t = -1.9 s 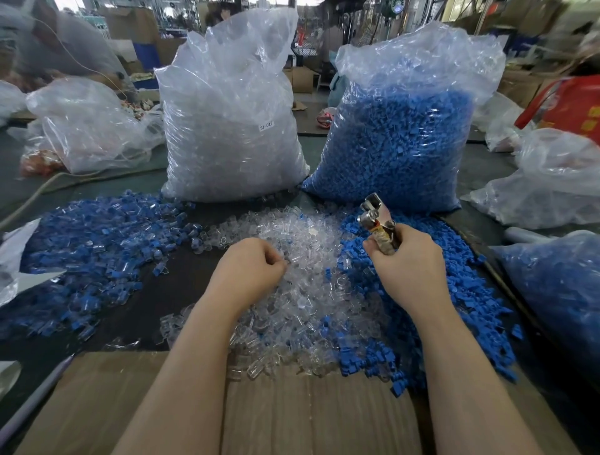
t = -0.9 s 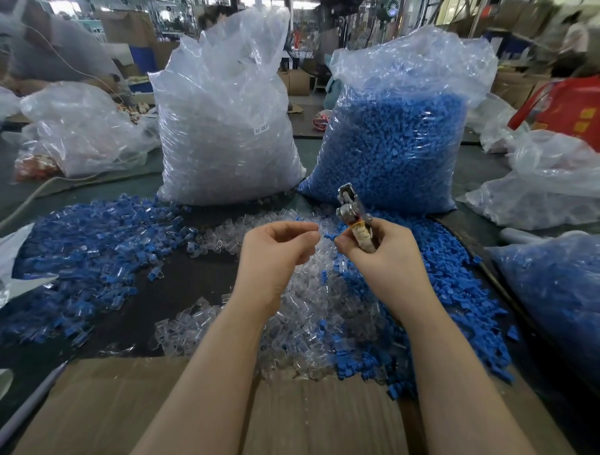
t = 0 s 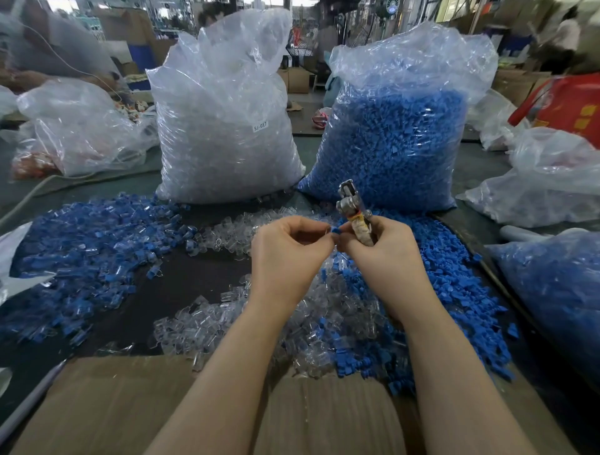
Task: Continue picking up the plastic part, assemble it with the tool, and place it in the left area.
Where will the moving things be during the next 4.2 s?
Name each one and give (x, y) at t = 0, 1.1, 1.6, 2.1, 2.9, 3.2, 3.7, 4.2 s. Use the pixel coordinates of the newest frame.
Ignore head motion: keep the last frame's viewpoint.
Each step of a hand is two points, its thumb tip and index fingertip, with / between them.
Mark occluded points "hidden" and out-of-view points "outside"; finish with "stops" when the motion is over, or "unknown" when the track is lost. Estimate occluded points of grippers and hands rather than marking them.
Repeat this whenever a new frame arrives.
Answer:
metal pliers with red handle: (355, 212) (341, 231) (336, 230) (397, 246) (390, 252) (393, 240) (372, 215) (357, 216)
small blue plastic insert: (336, 230) (321, 215) (315, 214) hidden hidden hidden hidden hidden
small clear plastic housing: (330, 232) (318, 218) (312, 217) hidden hidden hidden hidden hidden
small clear plastic housing: hidden hidden hidden hidden (260, 273) (269, 237) (313, 228) (327, 232)
left hand: (333, 237)/(332, 229) (316, 223)/(317, 218) (310, 221)/(309, 216) (164, 250)/(160, 240) (250, 279)/(254, 275) (268, 242)/(270, 239) (311, 226)/(309, 229) (325, 237)/(324, 233)
right hand: (338, 235)/(339, 237) (342, 258)/(335, 256) (337, 253)/(337, 253) (397, 265)/(411, 271) (393, 270)/(404, 270) (393, 257)/(404, 261) (352, 231)/(359, 241) (339, 234)/(350, 245)

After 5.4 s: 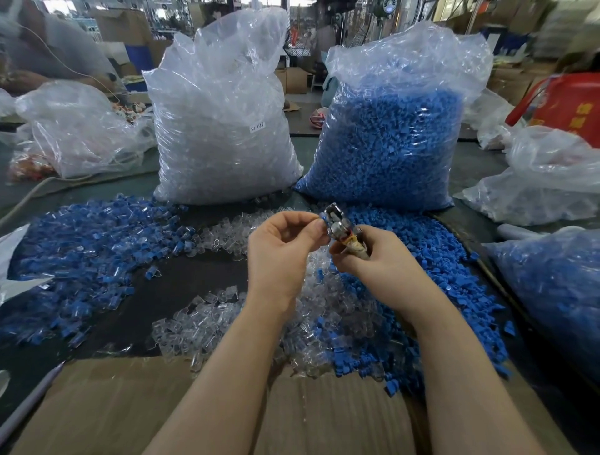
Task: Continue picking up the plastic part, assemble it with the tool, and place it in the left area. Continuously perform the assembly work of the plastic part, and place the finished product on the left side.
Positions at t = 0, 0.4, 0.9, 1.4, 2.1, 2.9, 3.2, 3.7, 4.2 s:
metal pliers with red handle: (344, 231) (342, 231) (341, 231) (386, 248) (384, 247) (379, 222) (370, 218) (351, 215) (355, 211)
small blue plastic insert: hidden hidden hidden hidden hidden hidden (351, 242) (327, 240) (330, 230)
small clear plastic housing: hidden hidden hidden hidden hidden (280, 255) (304, 250) (321, 244) (322, 231)
left hand: (321, 225)/(320, 221) (320, 223)/(319, 220) (314, 225)/(314, 221) (148, 257)/(148, 251) (262, 270)/(260, 265) (284, 258)/(277, 252) (319, 262)/(294, 248) (342, 252)/(319, 239) (330, 242)/(324, 228)
right hand: (333, 255)/(336, 253) (338, 252)/(334, 253) (337, 251)/(339, 255) (388, 269)/(400, 273) (387, 269)/(398, 271) (363, 240)/(370, 248) (354, 240)/(357, 243) (333, 236)/(338, 235) (338, 231)/(342, 228)

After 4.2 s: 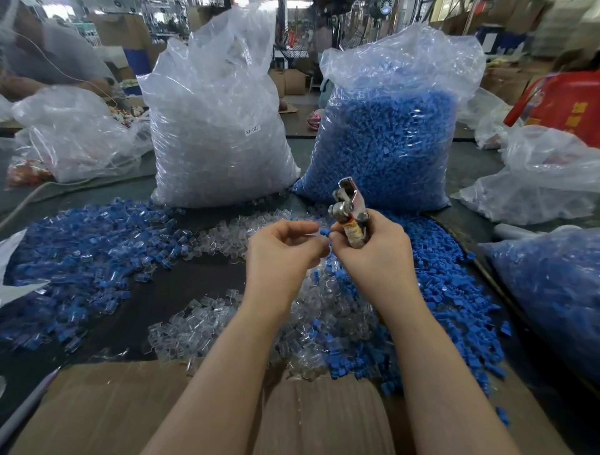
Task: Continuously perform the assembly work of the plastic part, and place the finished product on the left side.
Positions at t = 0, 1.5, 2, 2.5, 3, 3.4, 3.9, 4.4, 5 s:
metal pliers with red handle: (350, 212) (341, 234) (340, 234) (348, 234) (394, 247) (385, 256) (384, 255) (385, 247) (358, 225)
small blue plastic insert: (324, 232) (318, 220) (320, 219) (281, 227) hidden hidden hidden hidden hidden
small clear plastic housing: (317, 233) (316, 224) (317, 222) (279, 231) hidden hidden hidden hidden hidden
left hand: (324, 243)/(318, 230) (315, 228)/(314, 221) (319, 226)/(318, 221) (278, 235)/(278, 229) (155, 255)/(144, 254) (247, 260)/(246, 259) (266, 281)/(265, 280) (258, 269)/(265, 263) (342, 275)/(342, 252)
right hand: (332, 232)/(337, 229) (329, 258)/(330, 254) (341, 260)/(329, 258) (346, 253)/(350, 256) (394, 268)/(408, 272) (385, 277)/(398, 281) (389, 276)/(400, 277) (390, 269)/(399, 273) (332, 245)/(343, 241)

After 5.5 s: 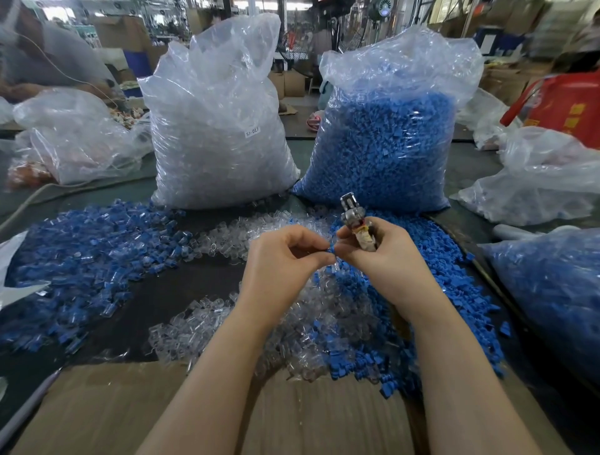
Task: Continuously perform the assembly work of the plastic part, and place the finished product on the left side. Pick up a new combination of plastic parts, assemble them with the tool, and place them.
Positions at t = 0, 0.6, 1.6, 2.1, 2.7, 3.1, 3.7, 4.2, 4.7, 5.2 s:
metal pliers with red handle: (357, 222) (359, 220) (355, 212) (350, 212) (340, 234) (340, 235) (372, 238) (382, 254) (376, 255) (373, 259)
small blue plastic insert: (331, 249) hidden (325, 232) (325, 229) (319, 217) (320, 220) (198, 236) hidden hidden hidden
small clear plastic housing: hidden hidden (319, 233) (320, 231) (317, 221) (317, 223) (193, 236) hidden hidden hidden
left hand: (335, 257)/(330, 247) (288, 267)/(285, 266) (319, 239)/(317, 234) (323, 232)/(318, 231) (314, 226)/(314, 222) (315, 226)/(316, 223) (194, 236)/(191, 231) (174, 244)/(167, 241) (233, 285)/(234, 288) (254, 274)/(256, 272)
right hand: (335, 245)/(339, 237) (338, 241)/(347, 237) (329, 231)/(343, 223) (332, 233)/(336, 227) (325, 253)/(335, 248) (334, 253)/(337, 252) (371, 251)/(382, 258) (384, 274)/(396, 278) (380, 271)/(391, 271) (378, 276)/(388, 278)

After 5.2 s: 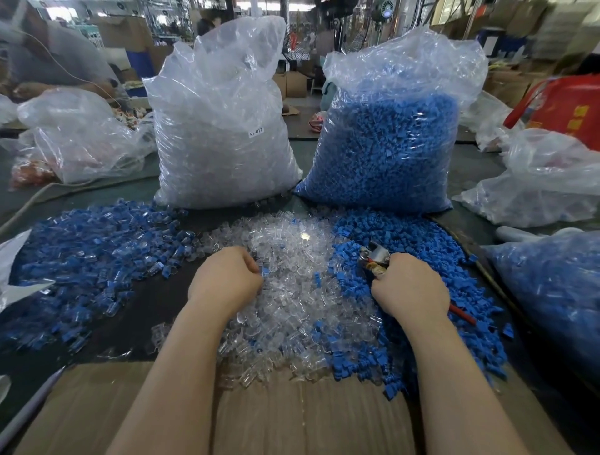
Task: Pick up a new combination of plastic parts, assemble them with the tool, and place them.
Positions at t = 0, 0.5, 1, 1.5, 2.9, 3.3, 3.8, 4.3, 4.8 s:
metal pliers with red handle: (376, 260) (381, 242) (371, 228) (364, 220) (353, 222) (355, 221) (350, 241) (343, 238) (345, 237)
small clear plastic housing: hidden (285, 243) (312, 238) (327, 238) (324, 238) (326, 238) (321, 233) (323, 230) (325, 229)
left hand: (257, 275)/(258, 272) (290, 253)/(293, 244) (312, 236)/(311, 241) (322, 245)/(324, 232) (325, 242)/(326, 234) (331, 242)/(327, 238) (321, 237)/(320, 231) (323, 235)/(322, 230) (325, 234)/(324, 227)
right hand: (381, 277)/(391, 279) (377, 261)/(388, 267) (359, 255)/(365, 251) (348, 244)/(351, 241) (335, 239)/(339, 240) (337, 239)/(340, 240) (335, 256)/(350, 261) (335, 254)/(341, 259) (332, 254)/(341, 256)

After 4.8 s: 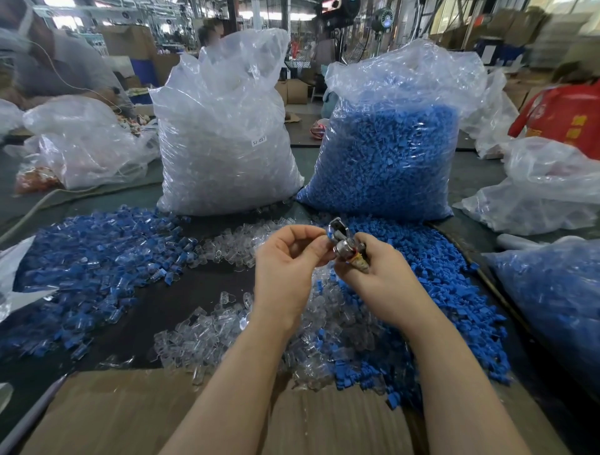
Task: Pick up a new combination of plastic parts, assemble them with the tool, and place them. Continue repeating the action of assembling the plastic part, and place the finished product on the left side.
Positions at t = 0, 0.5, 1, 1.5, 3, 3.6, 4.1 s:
metal pliers with red handle: (347, 245) (347, 245) (344, 243) (350, 243) (380, 261) (373, 253) (344, 252)
left hand: (327, 242)/(327, 235) (326, 243)/(326, 236) (319, 238)/(320, 232) (146, 279)/(148, 272) (279, 296)/(237, 286) (295, 290)/(295, 265) (287, 277)/(310, 259)
right hand: (335, 262)/(343, 263) (344, 265)/(350, 269) (340, 261)/(346, 265) (337, 259)/(347, 259) (396, 289)/(404, 293) (391, 279)/(398, 276) (341, 271)/(355, 278)

